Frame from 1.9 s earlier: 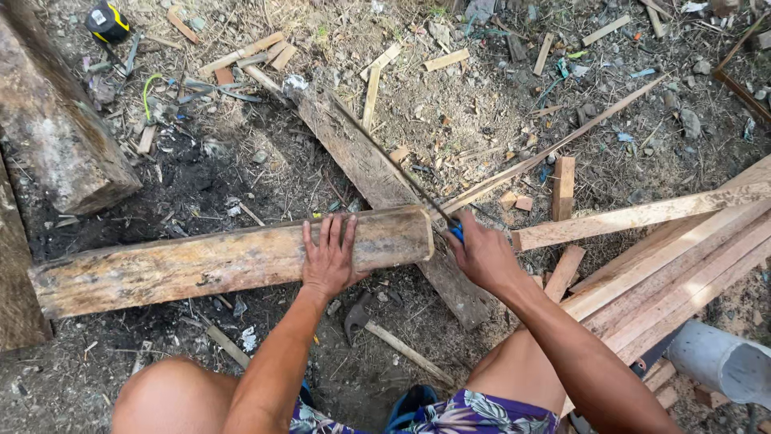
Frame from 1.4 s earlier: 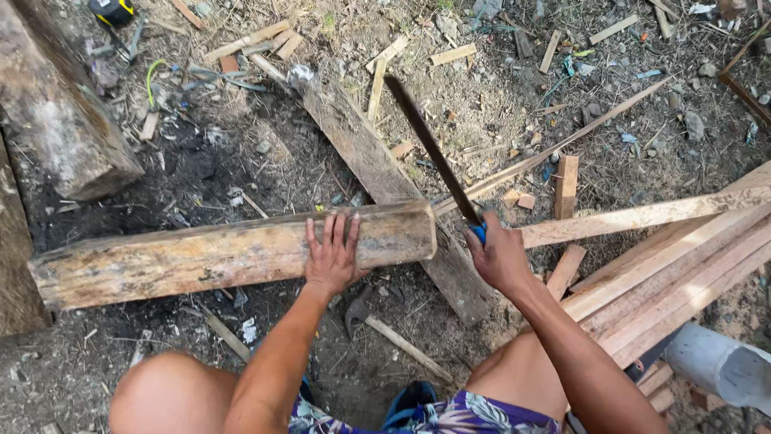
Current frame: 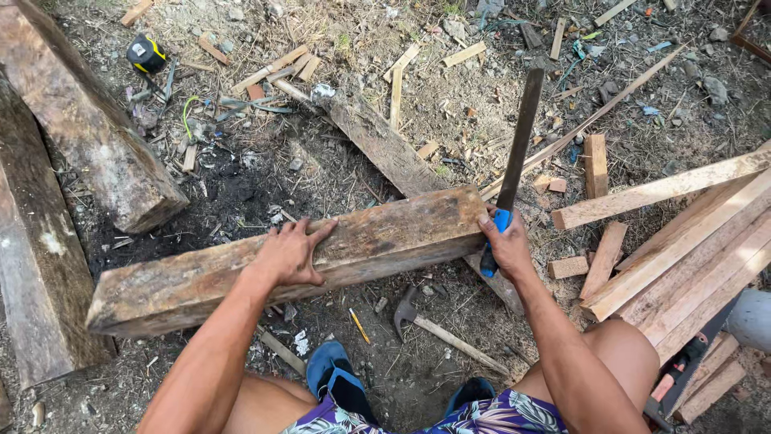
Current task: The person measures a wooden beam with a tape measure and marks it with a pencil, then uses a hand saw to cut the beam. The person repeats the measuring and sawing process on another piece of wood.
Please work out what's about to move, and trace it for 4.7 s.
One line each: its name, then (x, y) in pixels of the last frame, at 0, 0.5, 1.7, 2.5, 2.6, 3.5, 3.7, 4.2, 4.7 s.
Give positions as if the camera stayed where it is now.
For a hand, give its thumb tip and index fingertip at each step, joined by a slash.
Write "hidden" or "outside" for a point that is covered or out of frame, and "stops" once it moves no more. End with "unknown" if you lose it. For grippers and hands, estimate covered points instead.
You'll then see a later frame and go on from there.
weathered wooden beam: (289, 262) (269, 241) (263, 235) (259, 242) stops
machete with blue handle: (513, 171) (478, 157) (427, 171) (418, 183) (483, 182) (486, 190) (466, 160) (422, 151) (410, 158)
left hand: (318, 286)/(333, 220) (395, 257)/(385, 194) (390, 238)/(380, 181) (391, 238)/(381, 190) (389, 239)/(381, 183) (392, 244)/(385, 189) stops
right hand: (479, 220)/(489, 211) (467, 222)/(477, 210) (476, 221)/(485, 220) (468, 216)/(474, 205) (495, 214)/(505, 211) (490, 220)/(498, 210) (497, 233)/(508, 214) (470, 225)/(478, 212) (466, 226)/(472, 214)

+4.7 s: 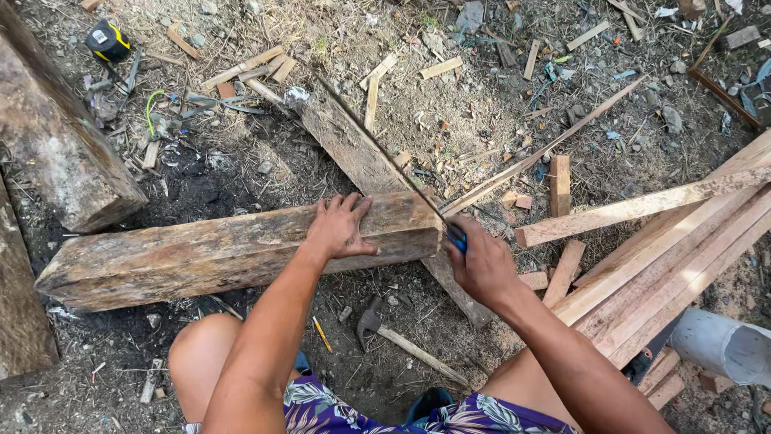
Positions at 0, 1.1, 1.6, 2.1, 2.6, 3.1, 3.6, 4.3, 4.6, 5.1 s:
weathered wooden beam: (241, 252) (243, 256) (249, 256) (251, 257) (251, 258) (251, 260) (251, 255) (251, 264) (252, 260) (273, 256)
machete with blue handle: (398, 169) (404, 183) (417, 195) (412, 220) (406, 200) (425, 201) (424, 192) (439, 177) (444, 210) (470, 196)
left hand: (375, 255)/(367, 197) (378, 270)/(366, 211) (379, 272)/(369, 213) (378, 275)/(372, 218) (380, 274)/(373, 217) (380, 273)/(374, 217) (381, 274)/(375, 217) (381, 278)/(374, 220) (383, 276)/(375, 218) (321, 260)/(320, 217)
right hand: (452, 239)/(458, 227) (447, 231)/(458, 219) (457, 233)/(466, 225) (452, 238)/(460, 231) (454, 237)/(460, 230) (458, 239)/(466, 232) (459, 235)/(469, 235) (473, 235)/(483, 236) (468, 247)/(477, 246) (446, 246)/(472, 240)

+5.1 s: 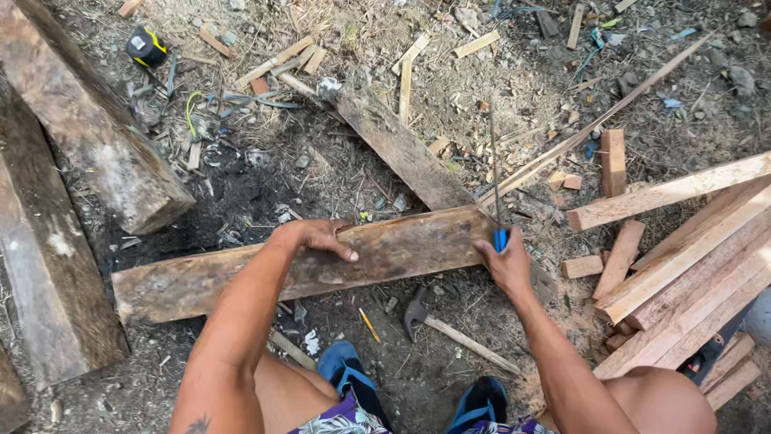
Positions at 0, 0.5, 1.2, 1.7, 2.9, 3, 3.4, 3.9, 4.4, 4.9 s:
weathered wooden beam: (304, 263) (287, 288) (301, 285) (284, 267) (278, 267) (281, 268) (279, 272) (279, 271) (285, 274) (291, 271)
machete with blue handle: (496, 187) (508, 231) (475, 203) (409, 233) (454, 186) (433, 179) (436, 180) (460, 160) (459, 164) (460, 198)
left hand: (350, 264)/(345, 219) (330, 300)/(338, 238) (419, 290)/(399, 220) (412, 258)/(385, 201) (411, 255)/(388, 202) (411, 254)/(388, 201) (412, 254)/(387, 203) (413, 261)/(387, 205) (414, 268)/(388, 214) (407, 280)/(391, 226)
right hand: (475, 240)/(501, 232) (464, 274)/(486, 266) (485, 264)/(490, 252) (486, 269)/(489, 247) (494, 231)/(502, 226) (491, 240)/(495, 227) (490, 232)/(496, 227) (506, 230)/(517, 214) (500, 225)/(510, 214) (482, 232)/(493, 232)

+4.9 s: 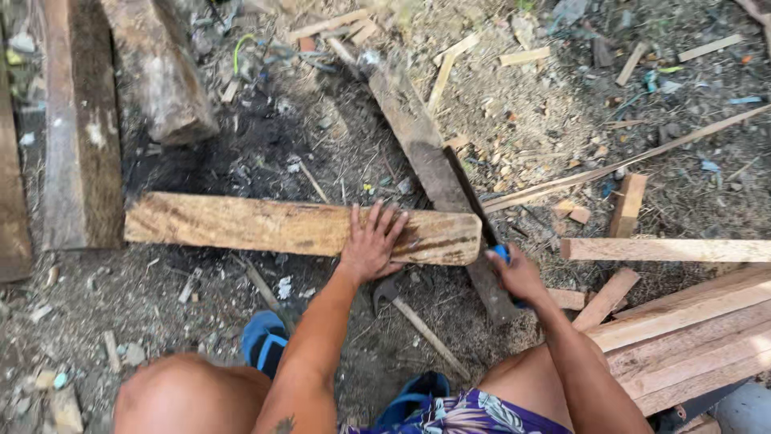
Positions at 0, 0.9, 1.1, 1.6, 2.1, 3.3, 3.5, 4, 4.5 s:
weathered wooden beam: (301, 228) (302, 256) (297, 266) (313, 258) (340, 215) (351, 214) stops
machete with blue handle: (479, 215) (513, 244) stops
yellow pencil: (345, 309) (345, 309) (345, 309) (345, 309) (341, 295) (258, 73) (253, 60) (214, 66) (244, 165)
black and yellow tape measure: (233, 8) (233, 8) (233, 8) (233, 8) (233, 8) (233, 8) outside (203, 95) (216, 168)
left hand: (402, 273)/(404, 218) (267, 282)/(294, 221) (262, 291)/(292, 238) (260, 305)/(296, 241) (290, 230)/(284, 175) (196, 91)/(188, 65) (196, 98)/(191, 76) (173, 85)/(186, 84) (197, 138)/(232, 148)
right hand: (490, 254)/(502, 258) (351, 293)/(348, 298) (361, 300)/(357, 288) (366, 297)/(364, 278) (332, 303)/(342, 295) (232, 65)/(241, 51) (228, 54)/(240, 54) (171, 50)/(184, 60) (178, 150)/(186, 140)

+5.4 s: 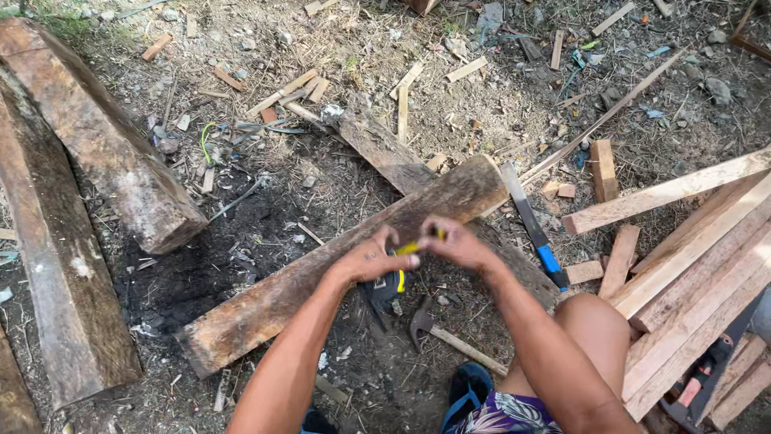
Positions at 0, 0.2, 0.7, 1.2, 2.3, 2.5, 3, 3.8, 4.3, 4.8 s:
yellow pencil: (437, 233) (530, 157) (420, 221) (381, 242) (282, 328) (208, 362) (172, 381) (170, 377) (229, 376) (345, 333)
black and yellow tape measure: (384, 282) (366, 271) (344, 286) (345, 281) (202, 385) (179, 400) (169, 395) (148, 386) (173, 389) (289, 378)
left hand: (415, 263)/(396, 241) (380, 239)/(359, 235) (343, 253)/(320, 252) (342, 251)/(323, 252) (201, 348)/(185, 343) (175, 364)/(171, 365) (172, 361)/(170, 365) (155, 345)/(153, 348) (201, 352)/(208, 339) (308, 346)/(314, 354)
right hand: (424, 243)/(427, 238) (506, 149)/(503, 156) (419, 213)/(408, 218) (377, 241)/(379, 236) (286, 320)/(285, 316) (218, 351)/(220, 346) (193, 361)/(198, 357) (197, 356)/(200, 355) (239, 350)/(243, 363) (348, 332)/(332, 335)

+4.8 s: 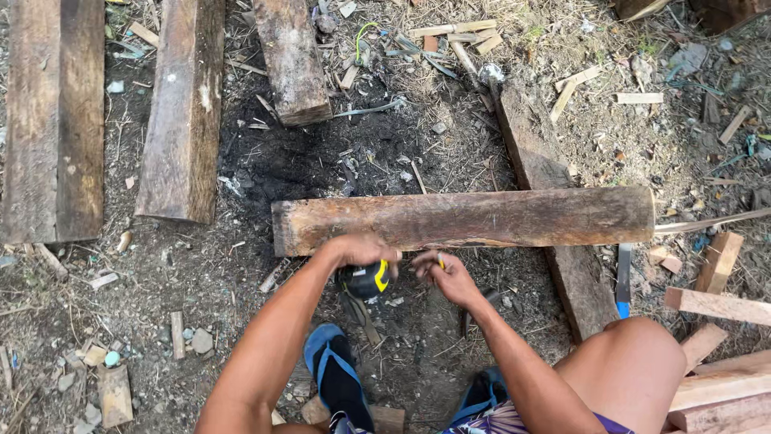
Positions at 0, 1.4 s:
weathered wooden beam: (464, 219) (447, 165)
yellow pencil: (441, 264) (461, 213)
black and yellow tape measure: (366, 277) (407, 354)
left hand: (398, 259)/(391, 271) (404, 265)/(351, 176)
right hand: (430, 269)/(414, 264) (432, 218)/(439, 195)

